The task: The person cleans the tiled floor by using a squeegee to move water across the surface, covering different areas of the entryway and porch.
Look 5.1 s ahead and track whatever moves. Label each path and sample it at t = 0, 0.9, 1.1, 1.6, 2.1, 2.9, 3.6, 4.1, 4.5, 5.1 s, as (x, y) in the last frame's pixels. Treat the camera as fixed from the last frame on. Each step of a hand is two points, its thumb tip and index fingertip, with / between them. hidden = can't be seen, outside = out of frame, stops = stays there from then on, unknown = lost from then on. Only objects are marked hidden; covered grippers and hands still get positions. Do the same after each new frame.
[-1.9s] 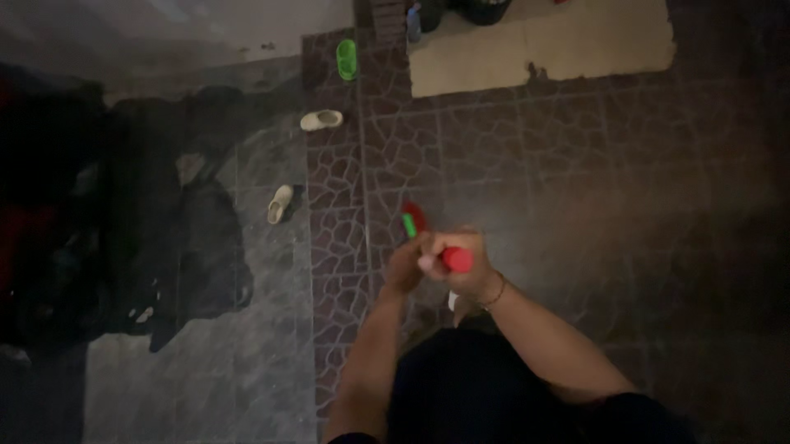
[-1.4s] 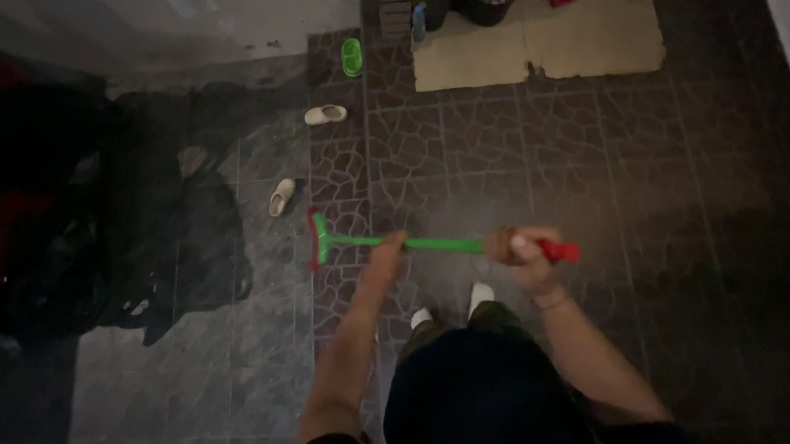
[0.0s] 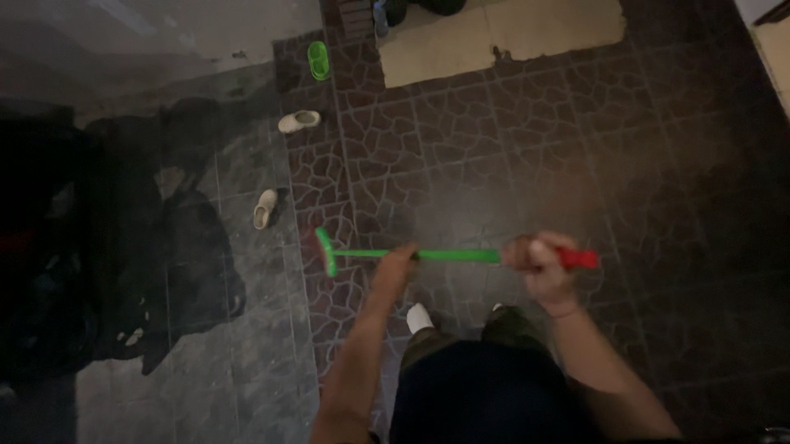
green and red broom: (432, 255) (488, 210) (478, 209) (461, 189) (602, 115) (424, 107) outside (470, 11) outside outside
left hand: (413, 264)/(417, 248) (480, 224)/(484, 218) (462, 225)/(464, 218) (429, 206)/(431, 201) (573, 140)/(581, 134) (408, 128)/(409, 134) outside (448, 41)/(449, 33) (541, 1)/outside outside
right hand: (534, 244)/(545, 267) (513, 189)/(533, 210) (528, 178)/(544, 198) (591, 138)/(598, 162) (706, 71)/(710, 121) (517, 50)/(517, 77) outside outside outside outside

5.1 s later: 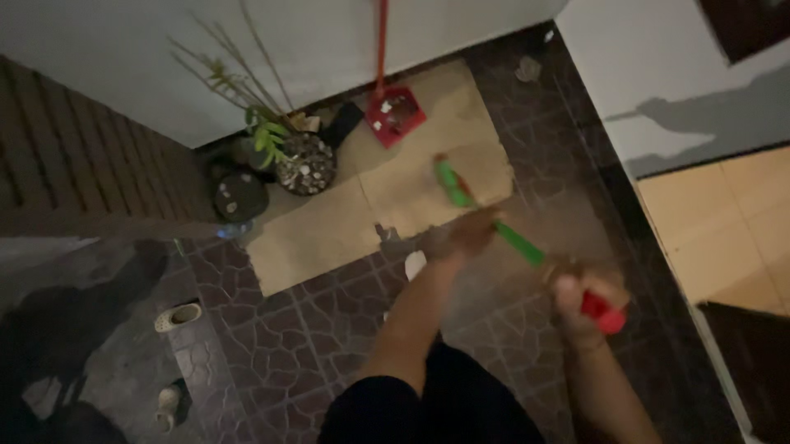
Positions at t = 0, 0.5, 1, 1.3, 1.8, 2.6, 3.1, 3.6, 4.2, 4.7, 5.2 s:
green and red broom: (509, 234) (417, 231) (596, 132) (577, 131) (548, 146) (734, 90) (498, 201) (540, 132) (493, 195) (413, 273) (401, 245)
left hand: (504, 225)/(503, 226) (404, 222)/(408, 213) (573, 145)/(572, 150) (542, 154)/(545, 140) (506, 170)/(509, 158) (686, 117)/(685, 104) (465, 220)/(463, 210) (524, 143)/(513, 139) (485, 196)/(478, 196) (399, 261)/(392, 260) (408, 240)/(394, 241)
right hand: (562, 277)/(569, 299) (516, 208)/(520, 228) (691, 128)/(705, 165) (694, 81)/(688, 105) (638, 104)/(636, 119) outside (606, 151)/(612, 159) (618, 48)/(647, 63) (522, 182)/(526, 181) (490, 258)/(497, 252) (375, 267)/(398, 240)

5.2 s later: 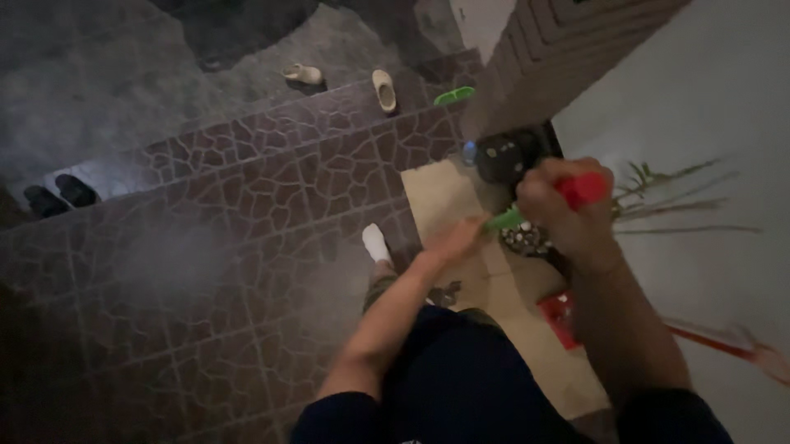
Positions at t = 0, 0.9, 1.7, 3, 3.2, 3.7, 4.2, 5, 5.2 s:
green and red broom: (504, 221) (362, 139) (280, 230) (230, 387) (202, 351) (146, 320) outside (77, 401) (32, 379)
left hand: (488, 235)/(486, 222) (375, 152)/(370, 143) (315, 239)/(313, 238) (266, 367)/(260, 365) (244, 325)/(236, 321) (194, 268)/(192, 272) (165, 424)/(156, 423) (123, 321)/(120, 324) (103, 312)/(105, 314)
right hand: (527, 177)/(550, 206) (395, 81)/(394, 95) (198, 178)/(241, 180) (153, 378)/(191, 356) (115, 360)/(161, 337) (71, 443)/(110, 400) (10, 389)/(65, 368) outside outside

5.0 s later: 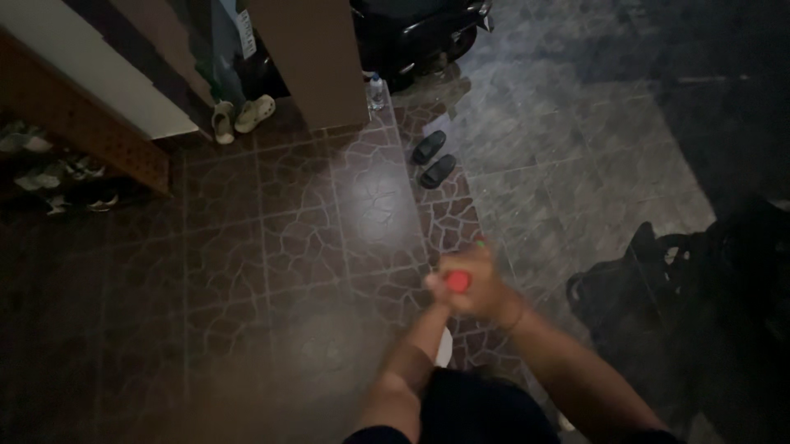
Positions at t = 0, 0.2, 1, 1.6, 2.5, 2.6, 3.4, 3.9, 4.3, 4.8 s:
green and red broom: (457, 281) (488, 261) (389, 228) (484, 228) (356, 173) (367, 166) (508, 88) (439, 82) (386, 144) (376, 145)
left hand: (489, 270)/(484, 262) (506, 266)/(501, 261) (379, 242)/(372, 228) (505, 229)/(504, 221) (345, 182)/(344, 175) (360, 169)/(358, 172) (520, 107)/(511, 110) (429, 110)/(424, 114) (385, 184)/(373, 183) (380, 185)/(372, 188)
right hand: (433, 274)/(450, 281) (461, 255)/(477, 258) (450, 202)/(446, 218) (431, 229)/(445, 227) (420, 168)/(421, 182) (425, 164)/(425, 177) (518, 62)/(532, 87) (487, 4)/(503, 27) (402, 45)/(419, 56) (398, 10)/(414, 22)

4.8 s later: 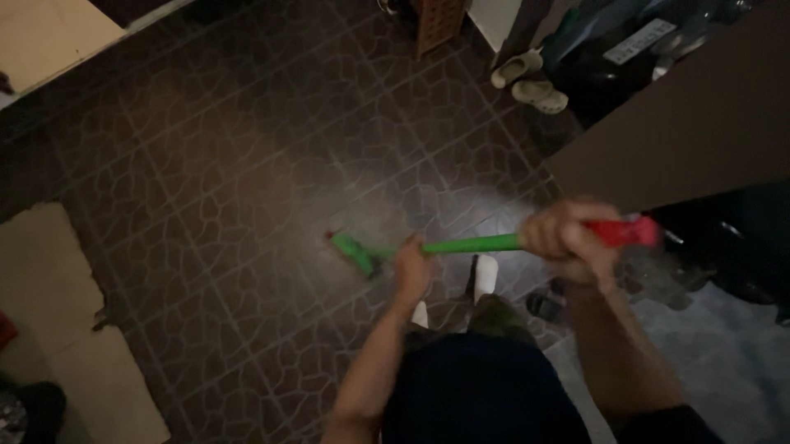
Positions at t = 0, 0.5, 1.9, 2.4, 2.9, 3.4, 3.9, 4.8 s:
green and red broom: (442, 247) (520, 233) (299, 257) (249, 289) (262, 366) (158, 240) (146, 180) (105, 217)
left hand: (431, 251)/(424, 245) (517, 222)/(510, 221) (317, 251)/(310, 237) (276, 291)/(275, 288) (290, 374)/(280, 375) (210, 256)/(201, 253) (186, 194)/(176, 188) (154, 243)/(144, 243)
right hand: (569, 231)/(572, 253) (544, 277)/(561, 297) (280, 284)/(332, 268) (187, 237)/(219, 231) (211, 306)/(229, 294) (49, 180)/(96, 165) (59, 140)/(92, 131) (10, 136)/(46, 131)

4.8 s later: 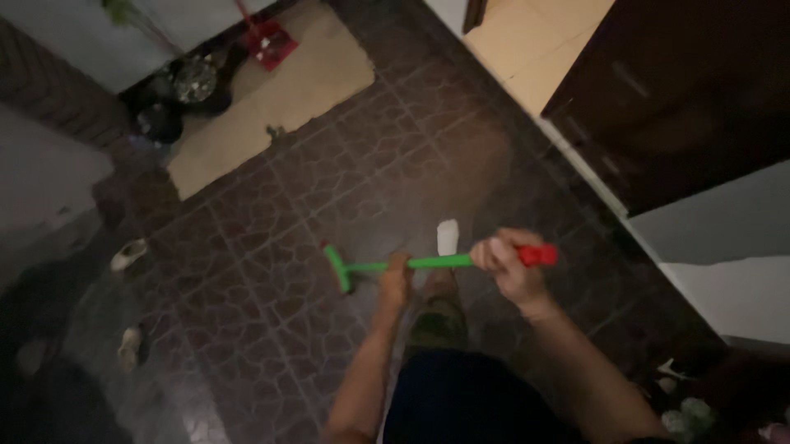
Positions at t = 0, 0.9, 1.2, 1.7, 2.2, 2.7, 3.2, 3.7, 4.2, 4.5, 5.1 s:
green and red broom: (425, 263) (481, 175) (445, 174) (584, 44) (545, 75) (504, 81) outside (486, 18) (409, 19) outside outside
left hand: (412, 265)/(411, 255) (463, 193)/(465, 184) (428, 196)/(428, 191) (553, 82)/(561, 82) (518, 111)/(518, 110) (481, 117)/(474, 115) outside (469, 53)/(465, 59) (397, 37)/(402, 56) outside (423, 6)/outside
right hand: (494, 238)/(507, 262) (560, 116)/(558, 135) (525, 111)/(528, 131) outside outside/(642, 2) (577, 2)/(578, 17) outside outside outside outside outside

